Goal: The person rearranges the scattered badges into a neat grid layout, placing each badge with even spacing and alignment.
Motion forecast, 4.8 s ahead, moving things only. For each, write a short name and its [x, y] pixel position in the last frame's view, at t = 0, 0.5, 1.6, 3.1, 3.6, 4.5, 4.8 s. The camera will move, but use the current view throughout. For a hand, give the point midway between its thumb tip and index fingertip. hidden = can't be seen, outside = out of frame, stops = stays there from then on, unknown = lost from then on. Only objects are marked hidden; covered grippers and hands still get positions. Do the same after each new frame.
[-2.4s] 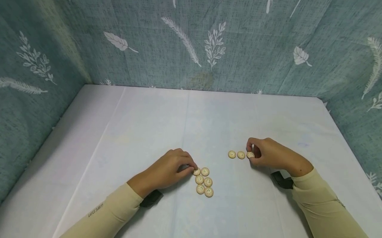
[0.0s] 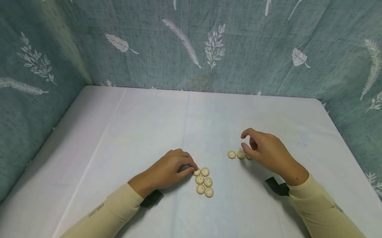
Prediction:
right hand: [237, 142] [228, 147] [213, 167] [206, 183] [204, 186] stops

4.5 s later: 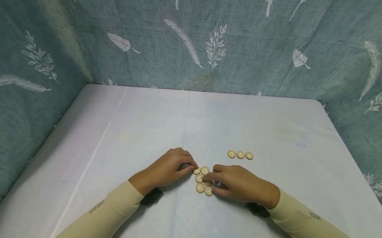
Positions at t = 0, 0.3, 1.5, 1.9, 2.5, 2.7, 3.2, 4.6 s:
round cream wooden badge: [208, 181] [208, 182] [211, 182] [211, 183] [212, 184] [213, 185] [213, 185] [218, 178]
right hand: [202, 183] [202, 183] [205, 182] [206, 183] [207, 183] [207, 184] [208, 184] [212, 178]

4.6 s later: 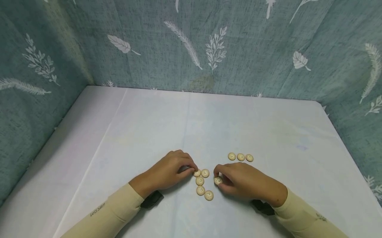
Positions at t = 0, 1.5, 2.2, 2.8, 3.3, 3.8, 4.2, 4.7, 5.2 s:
round cream wooden badge: [218, 180] [230, 165] [233, 162] [236, 158] [239, 154] [242, 151] [244, 148] [246, 147] [248, 147]
right hand: [212, 180] [224, 166] [227, 163] [231, 159] [232, 155] [235, 152] [238, 149] [240, 148] [241, 148]

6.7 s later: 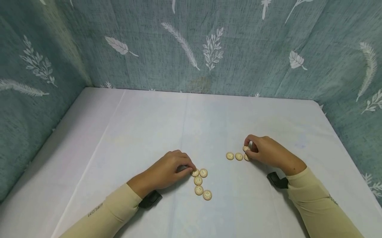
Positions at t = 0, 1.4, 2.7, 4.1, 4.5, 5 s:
right hand: [240, 149] [237, 150] [222, 166] [206, 189] [205, 193] [205, 194]

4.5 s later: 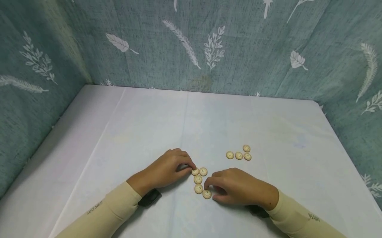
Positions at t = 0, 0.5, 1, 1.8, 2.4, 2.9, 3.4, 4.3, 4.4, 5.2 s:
round cream wooden badge: [207, 194] [207, 194] [208, 194] [209, 194] [209, 194] [210, 193] [210, 194] [211, 193] [210, 192] [212, 188]

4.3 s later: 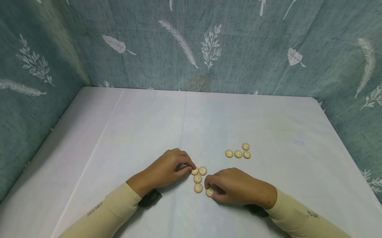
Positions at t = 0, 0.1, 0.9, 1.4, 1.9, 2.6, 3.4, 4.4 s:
round cream wooden badge: [210, 192] [210, 192] [211, 187] [214, 181] [216, 176] [220, 170] [223, 165] [227, 158]
right hand: [205, 191] [205, 190] [205, 186] [208, 181] [211, 176] [215, 171] [219, 165] [223, 159]

